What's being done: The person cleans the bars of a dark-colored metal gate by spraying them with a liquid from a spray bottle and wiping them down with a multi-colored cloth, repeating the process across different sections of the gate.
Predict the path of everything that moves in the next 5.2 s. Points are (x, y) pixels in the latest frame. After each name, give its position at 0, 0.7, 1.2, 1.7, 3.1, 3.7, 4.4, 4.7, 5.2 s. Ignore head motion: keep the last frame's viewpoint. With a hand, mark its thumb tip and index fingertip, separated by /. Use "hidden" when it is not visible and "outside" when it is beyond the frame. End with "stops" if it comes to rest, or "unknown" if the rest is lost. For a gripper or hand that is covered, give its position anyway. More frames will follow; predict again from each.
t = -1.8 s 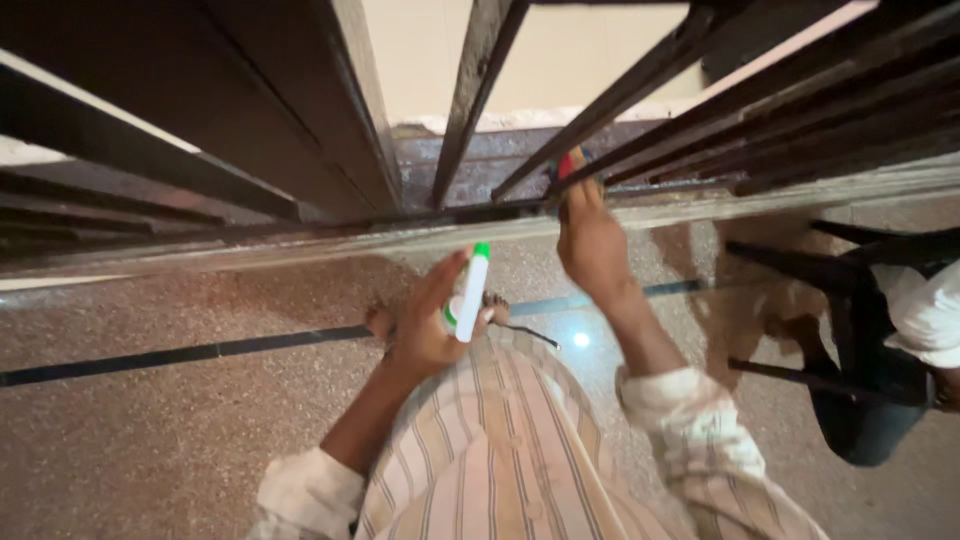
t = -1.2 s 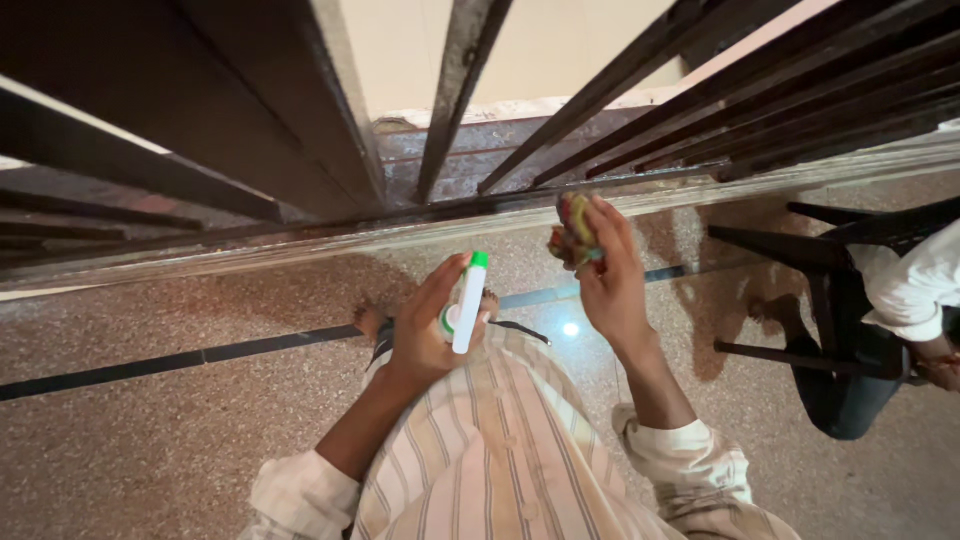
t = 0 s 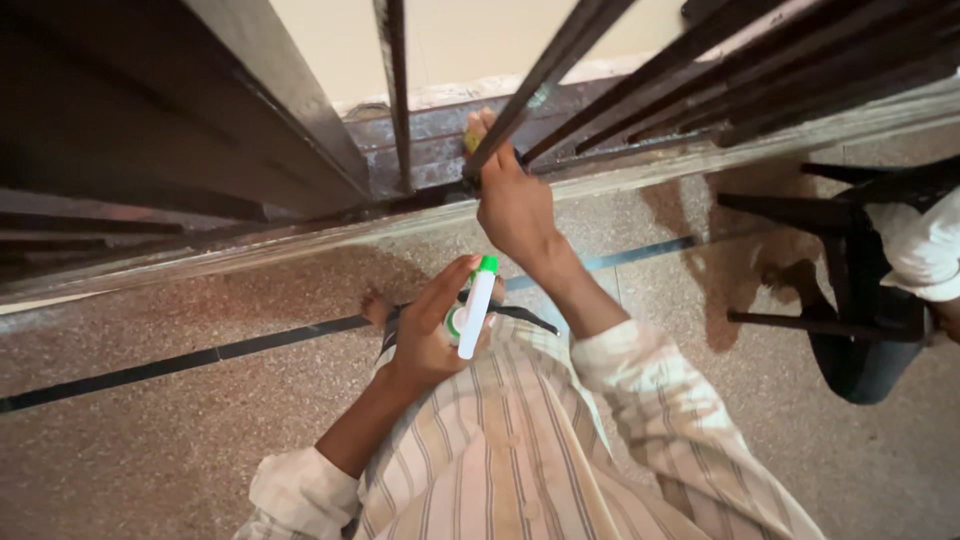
white spray bottle with green nozzle: (474, 310) (473, 305) (457, 313) (479, 328) (454, 306) (467, 309) (473, 309) (489, 310) (485, 316)
multi-colored cloth: (477, 145) (541, 244) (495, 185) (481, 222) (502, 218) (442, 133) (516, 253) (511, 243) (488, 240)
left hand: (487, 323)/(472, 257) (489, 318)/(469, 258) (475, 319)/(457, 261) (486, 330)/(474, 275) (474, 319)/(464, 263) (481, 322)/(474, 264) (488, 321)/(483, 264) (501, 328)/(507, 267) (498, 335)/(500, 274)
right hand: (498, 188)/(478, 121) (540, 262)/(551, 235) (467, 209)/(456, 155) (499, 261)/(484, 214) (508, 243)/(506, 224) (475, 186)/(454, 140) (523, 222)/(508, 232) (538, 241)/(509, 229) (529, 248)/(509, 251)

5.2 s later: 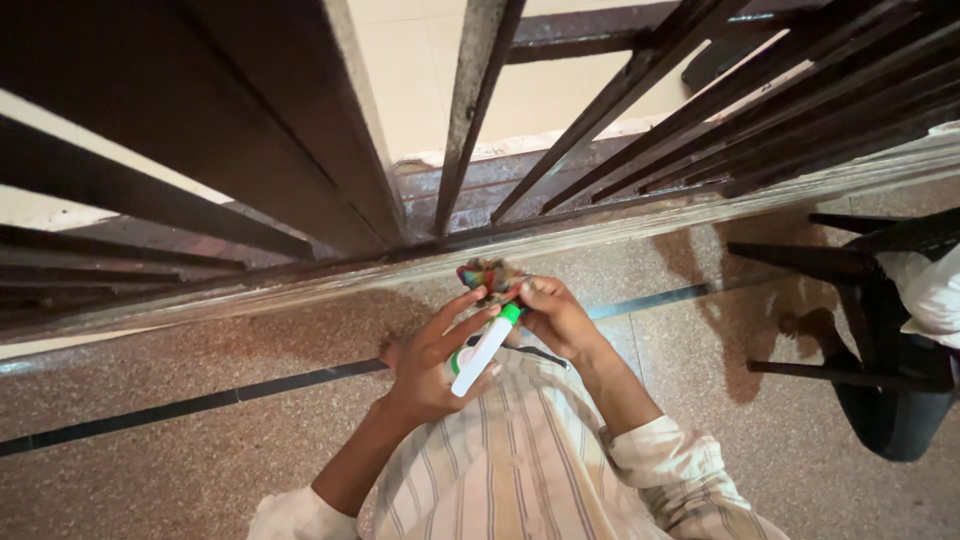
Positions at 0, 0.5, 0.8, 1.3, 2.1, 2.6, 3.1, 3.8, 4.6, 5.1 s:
white spray bottle with green nozzle: (482, 351) (455, 350) (458, 354) (459, 356) (453, 341) (434, 330) (427, 335) (441, 334) (452, 349) (444, 348)
multi-colored cloth: (489, 279) (513, 251) (471, 211) (464, 224) (516, 282) (510, 287) (546, 274) (558, 162) (505, 195) (492, 204)
left hand: (494, 370)/(495, 311) (474, 365)/(468, 308) (475, 369)/(469, 313) (475, 372)/(468, 315) (474, 362)/(472, 303) (462, 354)/(463, 316) (457, 358)/(452, 303) (467, 362)/(466, 306) (475, 369)/(473, 312) (474, 360)/(466, 316)
right hand: (528, 286)/(510, 289) (523, 275)/(518, 244) (488, 248)/(462, 208) (484, 285)/(460, 233) (539, 268)/(517, 269) (556, 303)/(518, 273) (565, 276)/(537, 232) (541, 183)/(581, 93) (503, 157)/(490, 189) (490, 177)/(489, 196)

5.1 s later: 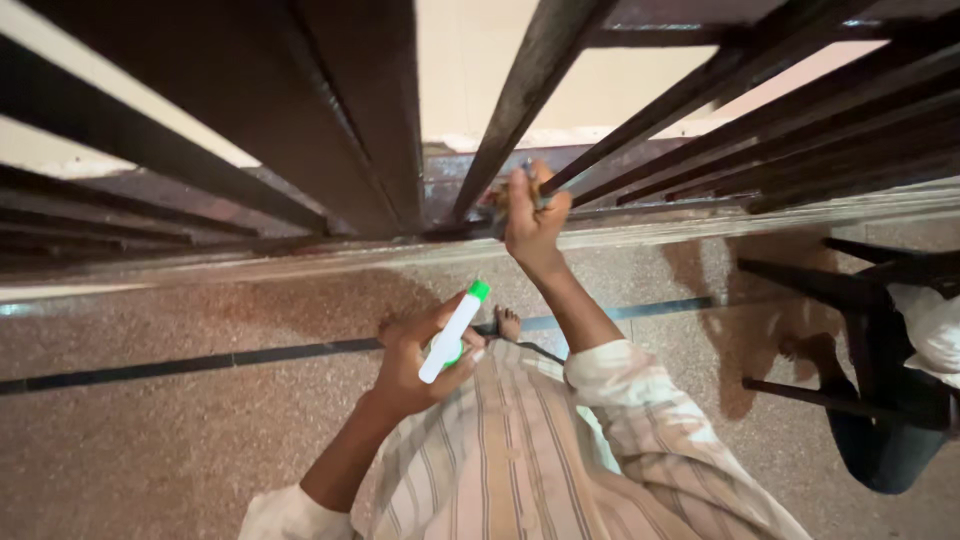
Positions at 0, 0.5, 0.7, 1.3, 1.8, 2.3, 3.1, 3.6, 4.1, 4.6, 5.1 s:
white spray bottle with green nozzle: (450, 336) (452, 336) (455, 328) (444, 339) (435, 339) (450, 335) (443, 317) (457, 330) (434, 332) (455, 339) (440, 318)
multi-colored cloth: (514, 195) (603, 134) (596, 131) (512, 180) (512, 200) (522, 250) (497, 270) (524, 252) (512, 206) (543, 164) (524, 194)
left hand: (479, 351)/(476, 306) (477, 354)/(473, 294) (476, 349)/(475, 292) (467, 356)/(464, 297) (458, 357)/(454, 297) (472, 356)/(471, 293) (470, 344)/(470, 294) (484, 355)/(486, 303) (464, 358)/(461, 333) (478, 363)/(484, 312) (458, 343)/(461, 308)
right hand: (516, 167)/(512, 187) (677, 61)/(647, 102) (639, 101)/(607, 109) (546, 205)/(512, 168) (525, 217)/(529, 195) (567, 242)/(524, 232) (514, 279)/(507, 278) (547, 245)/(518, 228) (489, 210)/(545, 166) (558, 55)/(565, 48) (504, 182)/(509, 175)

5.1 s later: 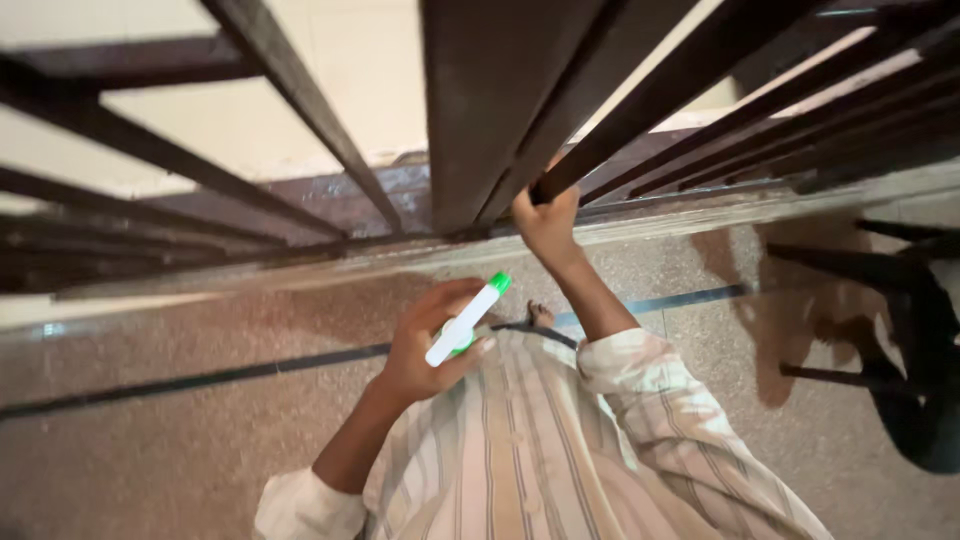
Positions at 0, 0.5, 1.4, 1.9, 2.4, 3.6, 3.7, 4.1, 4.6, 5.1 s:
white spray bottle with green nozzle: (465, 322) (474, 326) (457, 327) (457, 332) (459, 324) (494, 335) (494, 345) (483, 347) (484, 350) (474, 356)
multi-colored cloth: (537, 192) (551, 247) (599, 192) (655, 131) (650, 198) (685, 163) (666, 187) (728, 158) (688, 138) (699, 171)
left hand: (485, 346)/(485, 311) (491, 348)/(497, 305) (478, 347)/(485, 298) (476, 347)/(481, 294) (479, 343)/(491, 297) (503, 353)/(512, 301) (503, 360)/(512, 311) (492, 363)/(500, 314) (490, 366)/(497, 315) (488, 368)/(486, 314)
right hand: (516, 183)/(520, 175) (562, 250)/(565, 228) (582, 205)/(582, 198) (602, 175)/(613, 146) (664, 192)/(680, 178) (693, 176)/(702, 157) (686, 208)/(691, 188) (738, 165)/(747, 152) (685, 168)/(686, 131) (693, 184)/(705, 166)

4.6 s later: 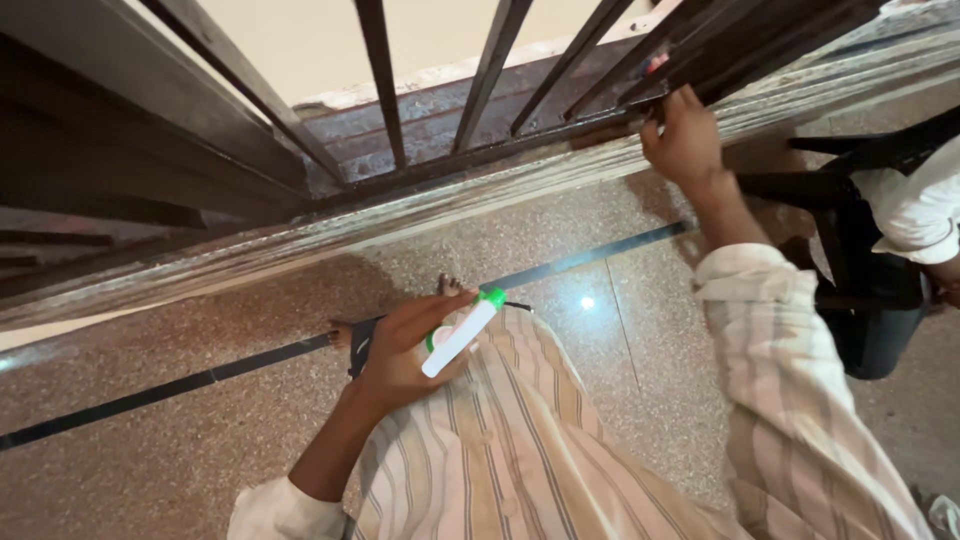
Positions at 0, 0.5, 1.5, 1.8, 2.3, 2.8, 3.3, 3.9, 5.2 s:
white spray bottle with green nozzle: (461, 334) (450, 341) (454, 340) (466, 347) (462, 343) (463, 345) (455, 345) (463, 348) (456, 361)
multi-colored cloth: (657, 83) (671, 118) (664, 127) (623, 105) (678, 114) (625, 100) (612, 83) (624, 129) (615, 142)
left hand: (469, 350)/(471, 296) (467, 352)/(459, 296) (466, 357)/(466, 300) (472, 365)/(475, 307) (471, 358)/(473, 306) (469, 362)/(471, 305) (460, 357)/(461, 303) (463, 363)/(470, 308) (463, 375)/(452, 324)
right hand: (656, 116)/(655, 75) (666, 134)/(677, 113) (662, 148)/(659, 132) (628, 108)/(614, 74) (675, 120)/(680, 97) (621, 119)/(628, 87) (591, 115)/(580, 76) (586, 156)/(603, 118) (609, 147)/(603, 124)

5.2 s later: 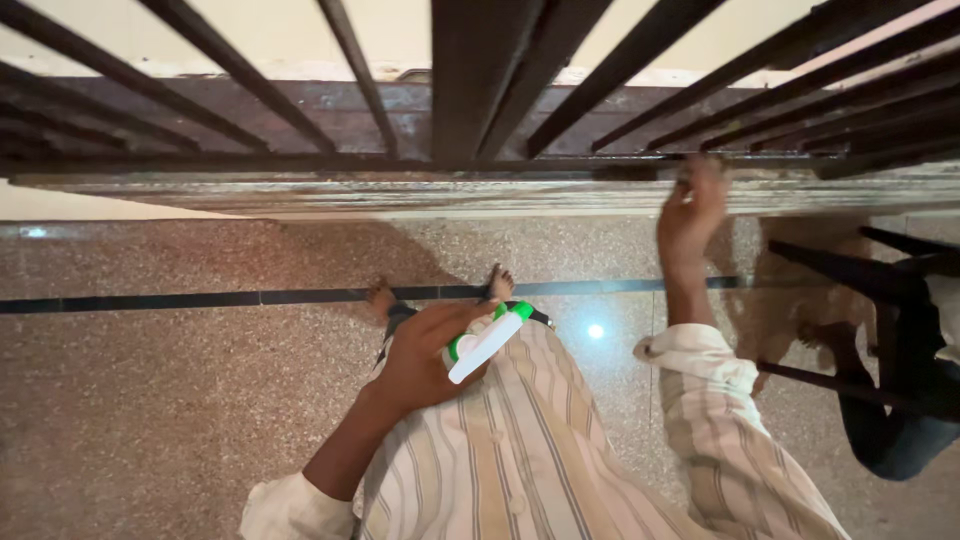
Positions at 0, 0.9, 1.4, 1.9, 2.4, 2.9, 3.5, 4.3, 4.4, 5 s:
white spray bottle with green nozzle: (486, 343) (480, 351) (450, 347) (455, 287) (477, 287) (433, 287) (432, 282) (430, 299) stops
multi-colored cloth: (694, 172) (492, 165) (519, 184) (549, 258) (563, 248) (492, 142) (500, 116) (499, 125) (507, 156) (498, 139)
left hand: (488, 359)/(493, 307) (480, 367)/(484, 315) (450, 361)/(462, 320) (462, 321)/(464, 251) (477, 319)/(481, 260) (442, 314)/(444, 253) (429, 312)/(446, 251) (431, 321)/(447, 257) (429, 319)/(444, 255) (445, 320)/(441, 245)
right hand: (686, 176)/(687, 151) (486, 183)/(490, 159) (537, 205)/(532, 182) (546, 262)/(543, 241) (566, 246)/(585, 231) (478, 213)/(479, 168) (493, 194)/(500, 142) (504, 199)/(498, 148) (508, 219)/(501, 166) (499, 213)/(492, 152)

